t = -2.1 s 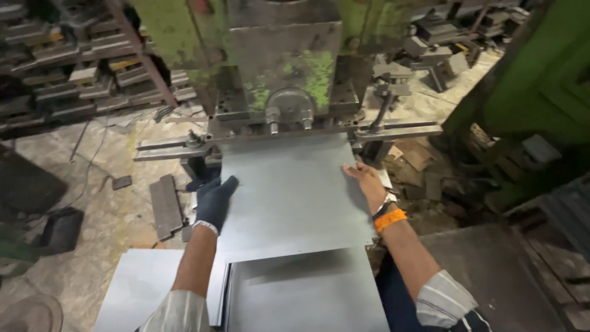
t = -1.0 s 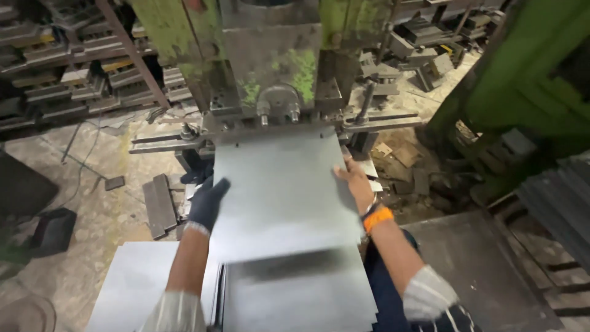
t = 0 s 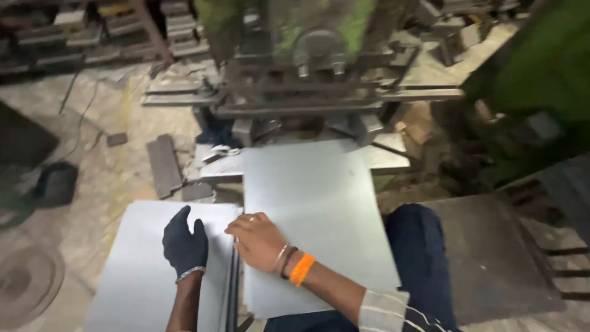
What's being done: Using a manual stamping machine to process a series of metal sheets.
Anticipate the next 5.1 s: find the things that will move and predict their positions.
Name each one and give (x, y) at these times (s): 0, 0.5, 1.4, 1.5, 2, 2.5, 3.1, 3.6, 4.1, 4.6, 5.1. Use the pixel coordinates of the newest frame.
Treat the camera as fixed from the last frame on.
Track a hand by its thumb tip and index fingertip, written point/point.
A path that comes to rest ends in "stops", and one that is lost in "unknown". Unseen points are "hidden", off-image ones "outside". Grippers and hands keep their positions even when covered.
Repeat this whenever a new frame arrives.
grey metal sheet: (157, 272) (161, 281) (274, 231) (299, 215) (307, 169) (304, 145) (305, 145) (305, 144) (306, 163) (310, 218) (310, 218)
left hand: (197, 223)/(187, 210) (120, 271)/(104, 295) (204, 226)/(206, 222) (228, 223)/(230, 208) (254, 182)/(237, 164) (251, 143)/(239, 137) (253, 142)/(241, 138) (254, 136)/(242, 137) (265, 166)/(242, 156) (221, 224)/(219, 210) (182, 221)/(171, 211)
right hand: (239, 244)/(228, 233) (224, 276)/(218, 270) (329, 225)/(347, 201) (355, 209)/(354, 183) (357, 153)/(358, 147) (357, 123)/(361, 124) (358, 132)/(361, 130) (354, 130)/(358, 127) (361, 160)/(370, 139) (372, 215)/(377, 200) (206, 262)/(204, 259)

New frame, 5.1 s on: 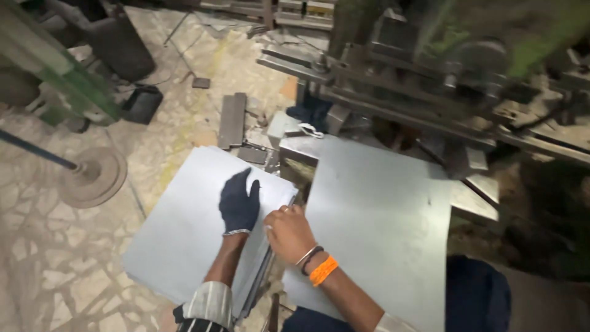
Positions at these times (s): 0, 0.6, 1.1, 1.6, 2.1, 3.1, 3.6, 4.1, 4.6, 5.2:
grey metal sheet: (203, 231) (187, 216) (265, 204) (408, 196) (405, 156) (398, 162) (401, 179) (375, 247) (377, 245) (372, 214)
left hand: (256, 183)/(250, 169) (147, 165)/(138, 184) (200, 175)/(200, 168) (343, 181)/(330, 168) (360, 129)/(346, 125) (353, 128)/(341, 125) (365, 157)/(337, 141) (317, 233)/(306, 204) (350, 229)/(319, 198) (240, 174)/(223, 155)
right hand: (267, 232)/(265, 228) (260, 226)/(260, 214) (323, 212)/(331, 195) (473, 206)/(482, 193) (471, 162)/(475, 153) (467, 158)/(468, 159) (472, 192)/(480, 178) (438, 259)/(453, 243) (419, 256)/(453, 244) (272, 218)/(267, 203)

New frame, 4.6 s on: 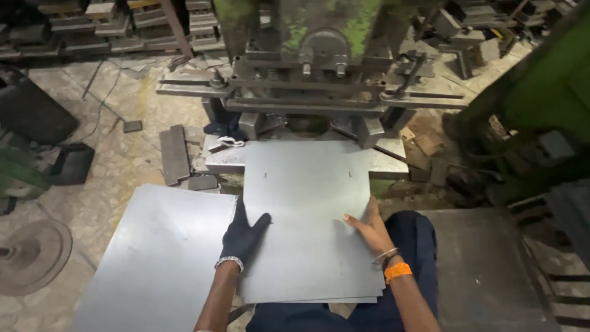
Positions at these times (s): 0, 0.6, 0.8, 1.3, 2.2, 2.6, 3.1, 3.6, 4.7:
grey metal sheet: (309, 217) (299, 192) (299, 192) (299, 192) (299, 192) (299, 192) (299, 192) (299, 192) hidden
grey metal sheet: (157, 254) (157, 254) (140, 252) (124, 246) (301, 170) (314, 133) (319, 118) (319, 121) (316, 187)
left hand: (273, 209)/(243, 193) (167, 197)/(143, 185) (120, 217)/(86, 229) (69, 220)/(63, 246) (244, 184)/(245, 172) (266, 131)/(250, 134) (265, 119)/(255, 121) (261, 124)/(253, 123) (259, 194)/(238, 176)
right hand: (340, 212)/(369, 194) (204, 226)/(197, 214) (209, 229)/(199, 218) (207, 227)/(201, 222) (370, 182)/(365, 172) (372, 134)/(372, 128) (364, 117)/(367, 115) (364, 119)/(371, 124) (366, 190)/(368, 171)

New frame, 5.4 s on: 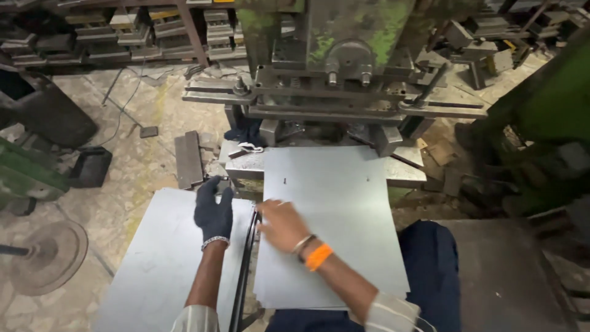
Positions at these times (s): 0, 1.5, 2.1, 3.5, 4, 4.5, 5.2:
grey metal sheet: (173, 258) (292, 210) (336, 151) (334, 150) (338, 225) (345, 249) (345, 249)
grey metal sheet: hidden (180, 247) (180, 247) (180, 247) (180, 247) (180, 247) (170, 265)
left hand: (229, 192)/(219, 179) (233, 225)/(234, 206) (284, 140)/(274, 137) (285, 131)/(274, 127) (282, 225)/(263, 201) (251, 199)/(238, 185) (148, 233)/(104, 246)
right hand: (262, 226)/(257, 210) (360, 210)/(363, 187) (387, 140)/(388, 129) (382, 134)/(382, 129) (391, 221)/(392, 204) (366, 205)/(364, 193) (221, 248)/(214, 238)

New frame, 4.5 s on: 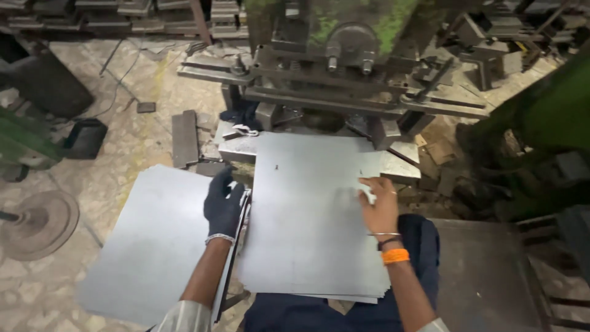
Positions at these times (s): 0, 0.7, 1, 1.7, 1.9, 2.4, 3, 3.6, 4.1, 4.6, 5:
grey metal sheet: (161, 240) (162, 243) (156, 246) (189, 208) (246, 212) (325, 159) (320, 138) (321, 138) (321, 136) (319, 142) (317, 191)
left hand: (243, 181)/(231, 166) (139, 209)/(95, 220) (112, 221)/(90, 238) (111, 201)/(119, 219) (182, 213)/(179, 205) (284, 153)/(260, 146) (285, 113)/(274, 111) (281, 110)/(272, 112) (278, 107)/(271, 108) (283, 111)/(272, 115) (272, 181)/(259, 172)
right hand: (359, 194)/(358, 181) (211, 228)/(205, 218) (211, 230)/(206, 221) (243, 206)/(259, 190) (303, 205)/(312, 181) (389, 161)/(396, 150) (383, 122)/(386, 117) (381, 120)/(383, 115) (377, 119)/(380, 118) (378, 120)/(379, 118) (377, 187)/(381, 169)

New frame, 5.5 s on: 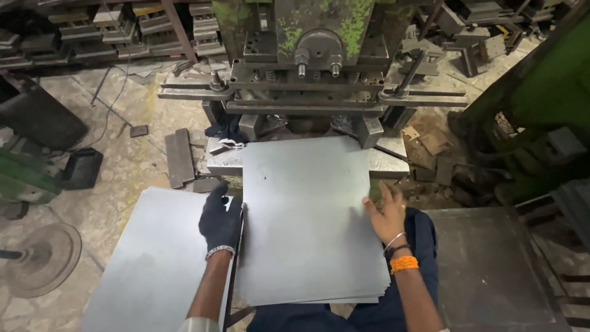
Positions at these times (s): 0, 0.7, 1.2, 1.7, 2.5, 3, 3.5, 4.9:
grey metal sheet: (310, 218) (316, 216) (338, 209) stops
grey metal sheet: (157, 258) (157, 258) (157, 258) (158, 254) (210, 203) (308, 162) (310, 130) (310, 136)
left hand: (241, 194)/(228, 184) (245, 184)/(236, 177) (179, 196)/(163, 192) (123, 223)/(106, 245) (149, 196)/(143, 189) (252, 172)/(240, 154) (266, 129)/(250, 128) (259, 127)/(252, 125)
right hand: (362, 201)/(378, 184) (320, 201)/(335, 174) (207, 230)/(206, 219) (209, 229)/(208, 224) (276, 213)/(275, 210) (365, 161)/(365, 153) (358, 123)/(360, 119) (362, 126)/(366, 123)

